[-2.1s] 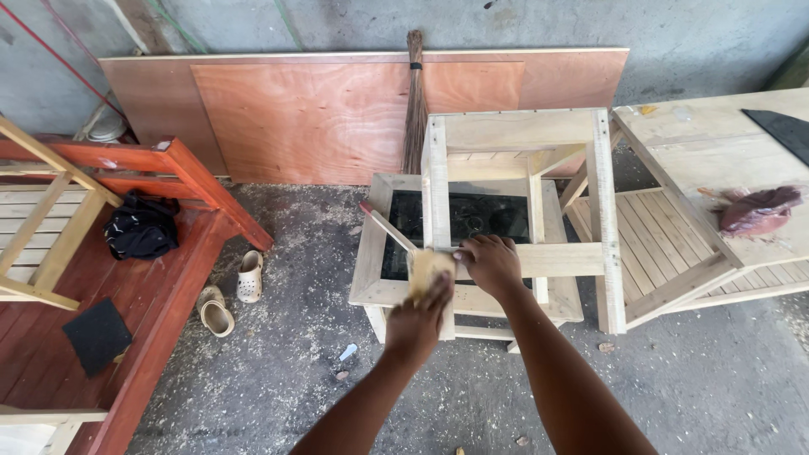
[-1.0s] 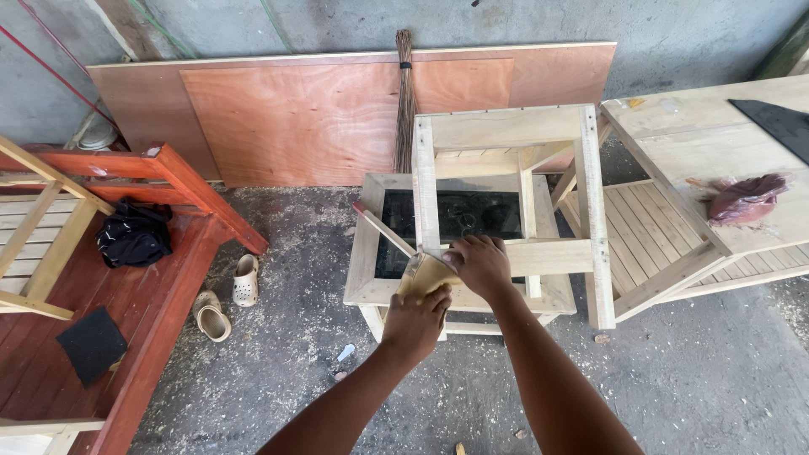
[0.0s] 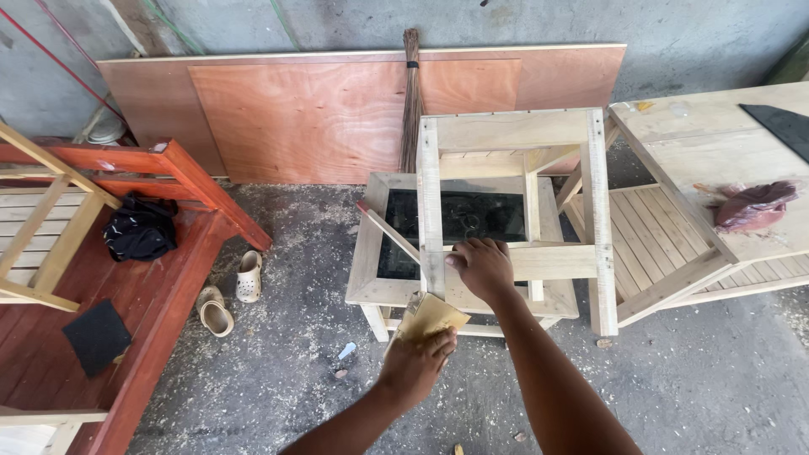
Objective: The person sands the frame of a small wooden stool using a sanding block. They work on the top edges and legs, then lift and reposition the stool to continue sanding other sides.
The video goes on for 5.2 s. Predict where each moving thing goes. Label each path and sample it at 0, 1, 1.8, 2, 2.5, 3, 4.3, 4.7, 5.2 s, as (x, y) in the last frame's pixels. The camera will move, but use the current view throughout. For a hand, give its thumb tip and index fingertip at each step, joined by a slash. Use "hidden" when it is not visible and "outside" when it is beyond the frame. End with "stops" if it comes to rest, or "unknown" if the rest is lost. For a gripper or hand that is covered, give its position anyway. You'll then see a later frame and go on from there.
tan-backed sandpaper sheet: (430, 322) (443, 357) (446, 353) (452, 321) (450, 322) (453, 335) (448, 370) (442, 389) (422, 295)
left hand: (448, 344)/(460, 329) (425, 311)/(441, 321) (423, 306)/(440, 312) (420, 297)/(439, 302) (419, 290)/(437, 295) (420, 294)/(440, 298) (424, 324)/(444, 334) (427, 319)/(433, 316) (424, 281)/(430, 279)
right hand: (448, 255)/(457, 251) (455, 264)/(461, 261) (448, 269)/(456, 263) (451, 267)/(460, 263) (447, 272)/(460, 251) (453, 295)/(463, 250) (458, 298)/(468, 255) (454, 299)/(465, 256) (450, 303)/(460, 260)

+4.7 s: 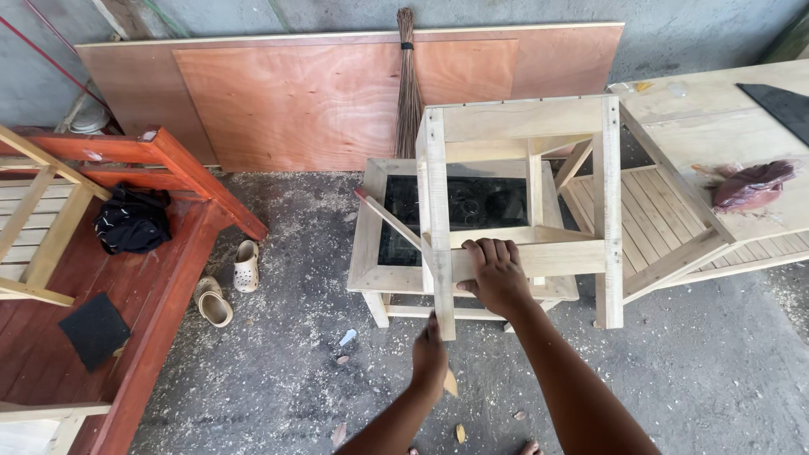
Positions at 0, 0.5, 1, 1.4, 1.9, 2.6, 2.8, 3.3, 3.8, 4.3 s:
tan-backed sandpaper sheet: (446, 373) (425, 281) (420, 253) (420, 245) (421, 245) (413, 287) (409, 267) (413, 299) (405, 179) (403, 157)
left hand: (431, 305)/(435, 301) (426, 267)/(432, 264) (426, 273)/(423, 264) (426, 258)/(426, 251) (434, 255)/(422, 235) (443, 312)/(447, 284) (442, 299)/(444, 271) (442, 326)/(449, 301) (441, 208)/(443, 179) (442, 184)/(443, 158)
right hand: (457, 285)/(468, 241) (454, 289)/(463, 245) (454, 292)/(462, 247) (453, 289)/(462, 244) (454, 293)/(464, 250) (464, 289)/(463, 247) (460, 282)/(461, 240) (457, 281)/(458, 237) (461, 255)/(456, 248) (447, 296)/(471, 271)

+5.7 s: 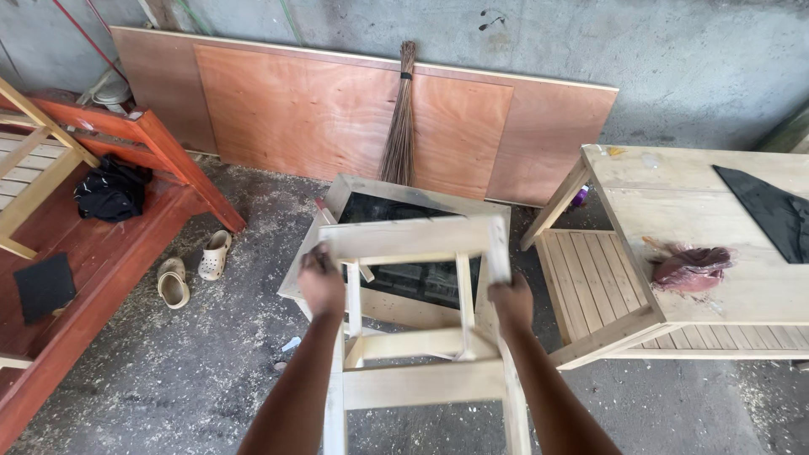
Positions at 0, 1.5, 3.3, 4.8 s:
small wooden stool: (417, 331) (453, 275) (432, 279) (444, 278)
tan-backed sandpaper sheet: (319, 259) (377, 183) (490, 185) (377, 151)
left hand: (325, 250)/(327, 245) (378, 174)/(378, 172) (490, 214)/(503, 194) (403, 192)/(416, 176)
right hand: (494, 290)/(498, 281) (539, 267)/(548, 266) (548, 231)/(520, 251) (558, 229)/(535, 241)

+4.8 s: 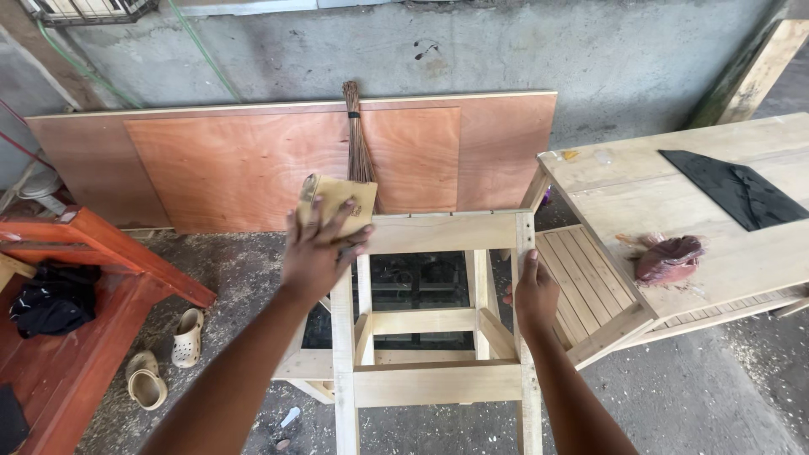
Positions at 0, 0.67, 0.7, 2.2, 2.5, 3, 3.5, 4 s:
small wooden stool: (432, 321) (431, 322) (432, 321) (688, 319) (750, 303) outside outside (798, 316)
tan-backed sandpaper sheet: (338, 210) (379, 213) (372, 211) (566, 163) (640, 136) (748, 139) (765, 173) (650, 183)
left hand: (372, 246)/(382, 227) (383, 242)/(378, 223) (374, 236)/(364, 212) (580, 165)/(582, 178) (656, 139)/(651, 168) (769, 143)/(740, 178) (784, 178)/(759, 199) (661, 182)/(651, 183)
right hand: (533, 251)/(513, 264) (535, 257)/(514, 268) (536, 257)/(515, 269) outside outside outside outside outside

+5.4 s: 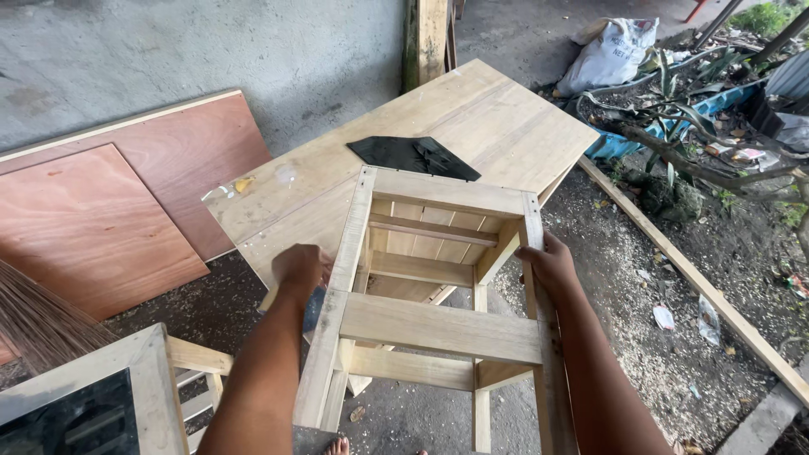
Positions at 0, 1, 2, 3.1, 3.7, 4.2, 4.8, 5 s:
small wooden stool: (436, 297) (404, 260) (398, 251) (365, 236) (362, 229) (362, 229) (370, 235) (374, 236)
tan-backed sandpaper sheet: (311, 307) (293, 229) (394, 114) (431, 152) (378, 132) (375, 131) (390, 134) (417, 154)
crumpled reddish plastic bag: (324, 281) (297, 200) (287, 179) stops
left hand: (317, 260)/(317, 264) (301, 191)/(304, 191) (398, 134)/(400, 129) (432, 173)/(441, 170) (387, 154)/(391, 137) (381, 146)/(380, 136) (398, 155)/(402, 134) (404, 174)/(413, 151)
right hand: (519, 252)/(528, 234) (488, 245)/(511, 229) (478, 238)/(524, 204) (459, 213)/(504, 186) (449, 203)/(495, 179) (451, 203)/(497, 180) (458, 204)/(509, 184) (461, 206)/(511, 187)

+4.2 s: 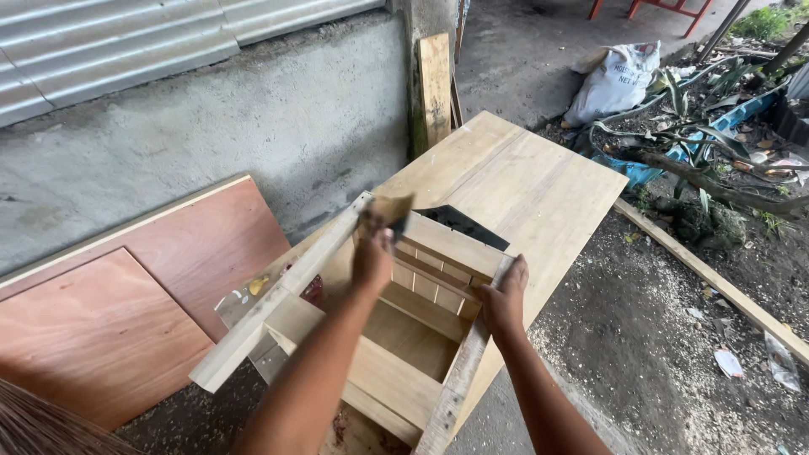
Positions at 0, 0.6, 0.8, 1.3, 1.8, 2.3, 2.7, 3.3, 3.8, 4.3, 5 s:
small wooden stool: (382, 324) (392, 330) (396, 330) stops
tan-backed sandpaper sheet: (387, 216) (403, 217) (434, 235) (470, 249) (463, 247) (437, 237) (467, 258) (439, 250) (437, 252) (472, 265) (447, 253)
left hand: (395, 233)/(392, 219) (413, 239)/(415, 216) (421, 257)/(429, 232) (467, 270)/(472, 258) (447, 261)/(458, 252) (439, 262)/(449, 249) (458, 277)/(489, 274) (456, 276)/(477, 266) (461, 280)/(484, 270) (477, 288)/(490, 274) (462, 279)/(487, 277)
right hand: (477, 286)/(525, 255) (486, 289)/(539, 260) (489, 290)/(542, 262) (500, 295)/(546, 264) (490, 293)/(545, 264) (491, 294)/(546, 266) (492, 293)/(545, 262) (497, 296)/(544, 266) (522, 276)/(540, 266) stops

